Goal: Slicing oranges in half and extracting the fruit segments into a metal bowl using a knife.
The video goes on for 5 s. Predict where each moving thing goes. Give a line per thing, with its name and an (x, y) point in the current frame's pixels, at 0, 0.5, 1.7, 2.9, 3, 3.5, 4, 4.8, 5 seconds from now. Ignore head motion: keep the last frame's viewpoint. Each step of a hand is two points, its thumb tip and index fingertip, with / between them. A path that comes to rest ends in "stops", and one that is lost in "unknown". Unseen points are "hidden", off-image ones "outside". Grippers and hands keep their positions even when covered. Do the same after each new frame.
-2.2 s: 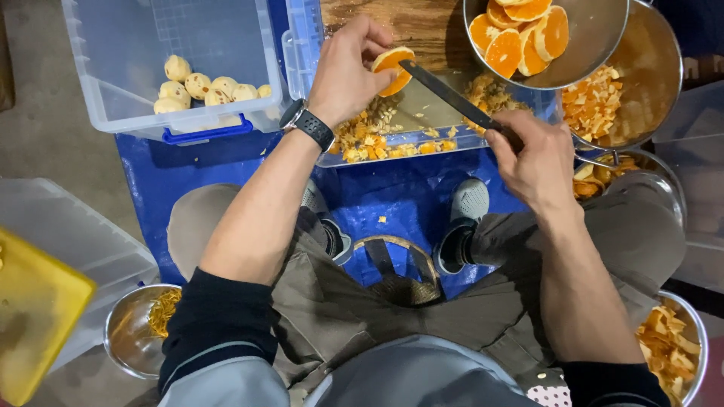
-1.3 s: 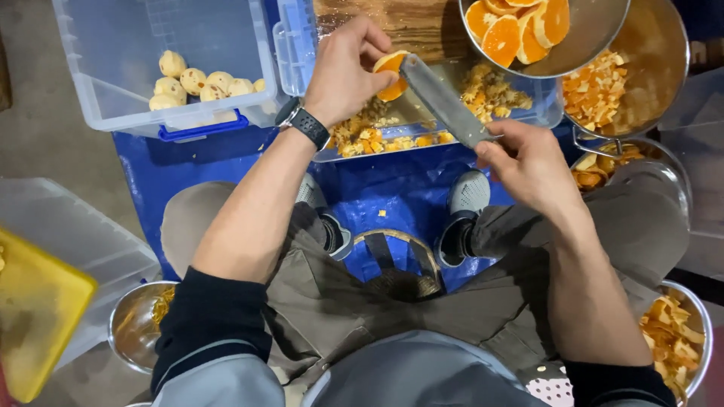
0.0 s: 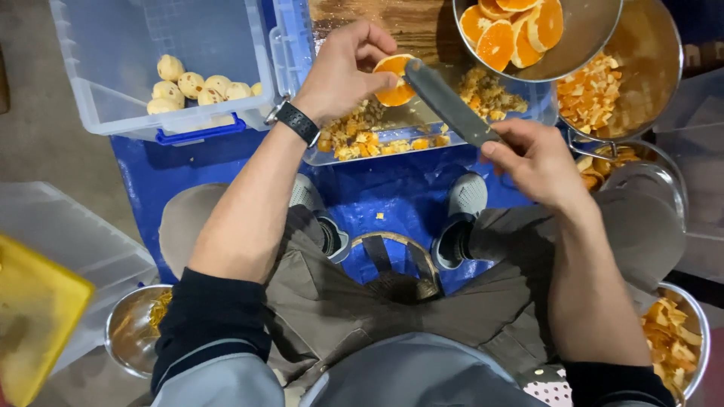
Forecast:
peeled orange slice: (396, 80) (385, 79) (376, 53) (394, 61) (391, 66) (381, 66) (383, 72) stops
left hand: (397, 77)/(391, 55) (386, 74)/(382, 53) (377, 66)/(377, 21) (398, 85)/(385, 34) (395, 78)/(381, 34) (385, 76)/(377, 36) stops
right hand: (480, 148)/(482, 151) (488, 133)/(493, 119) (498, 133)/(502, 117) (466, 136)/(468, 143) (473, 132)/(473, 135) (481, 131)/(485, 120) stops

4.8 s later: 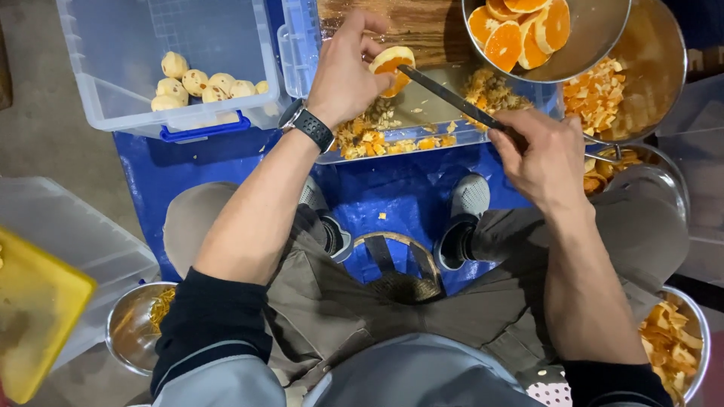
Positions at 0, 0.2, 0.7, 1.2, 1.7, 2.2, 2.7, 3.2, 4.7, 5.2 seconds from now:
peeled orange slice: (393, 71) (392, 74) (394, 72) (386, 61) (387, 55) (390, 57) (416, 51) (403, 65) (404, 100) (399, 94)
steel kitchen knife: (462, 104) (460, 104) (463, 105) (465, 105) (471, 108) (473, 92) (468, 112) (468, 99) (475, 112) (472, 108)
left hand: (392, 76)/(385, 29) (391, 78)/(389, 33) (389, 77)/(390, 33) (389, 55)/(390, 42) (386, 52)/(384, 40) (387, 63)/(385, 40) (396, 78)/(409, 62) (403, 67)/(387, 33) (406, 99)/(398, 56) (402, 95)/(394, 56)
right hand: (491, 128)/(495, 120) (491, 126)/(494, 120) (498, 128)/(500, 118) (496, 132)/(501, 120) (492, 135)/(497, 122) (501, 125)/(506, 114) (483, 137)/(484, 151) (489, 132)/(486, 136) (511, 130)/(512, 126) (511, 131)/(511, 128)

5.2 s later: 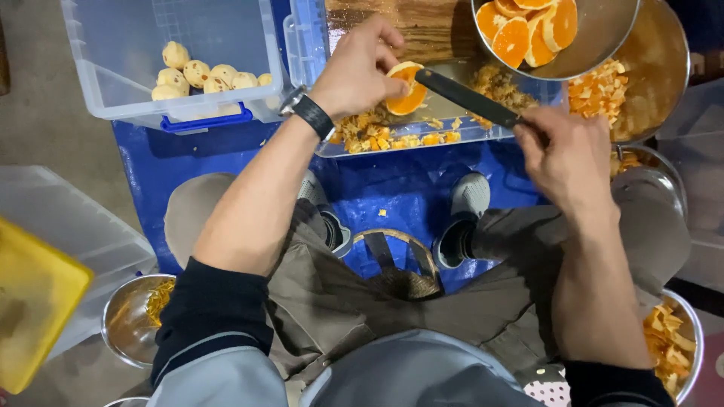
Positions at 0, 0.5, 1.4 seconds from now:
peeled orange slice: (405, 88) (408, 93) (396, 67)
left hand: (408, 89)/(401, 50) (410, 91)/(405, 53) (394, 63)/(392, 29)
right hand: (516, 128)/(516, 125) (507, 133)/(510, 127) (500, 129)/(501, 118)

